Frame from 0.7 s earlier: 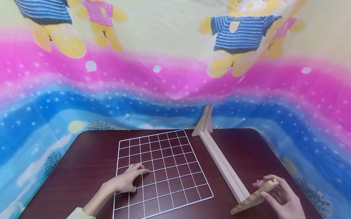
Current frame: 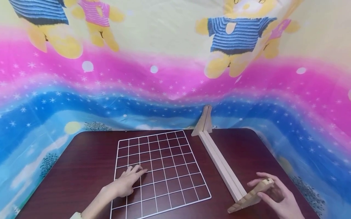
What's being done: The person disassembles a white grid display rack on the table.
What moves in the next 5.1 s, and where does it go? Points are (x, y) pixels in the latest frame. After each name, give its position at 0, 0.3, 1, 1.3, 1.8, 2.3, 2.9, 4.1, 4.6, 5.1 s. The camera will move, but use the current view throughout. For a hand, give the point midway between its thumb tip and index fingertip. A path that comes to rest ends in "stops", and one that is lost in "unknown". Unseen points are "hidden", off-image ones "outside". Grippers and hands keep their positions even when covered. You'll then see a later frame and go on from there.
left hand: (140, 180) (140, 179) (141, 177) (141, 176) (142, 175) (141, 174) (142, 173) (146, 178) (154, 180) (159, 172)
right hand: (261, 186) (261, 188) (260, 189) (260, 188) (260, 189) (260, 189) (261, 189) (260, 187) (258, 181) (253, 174)

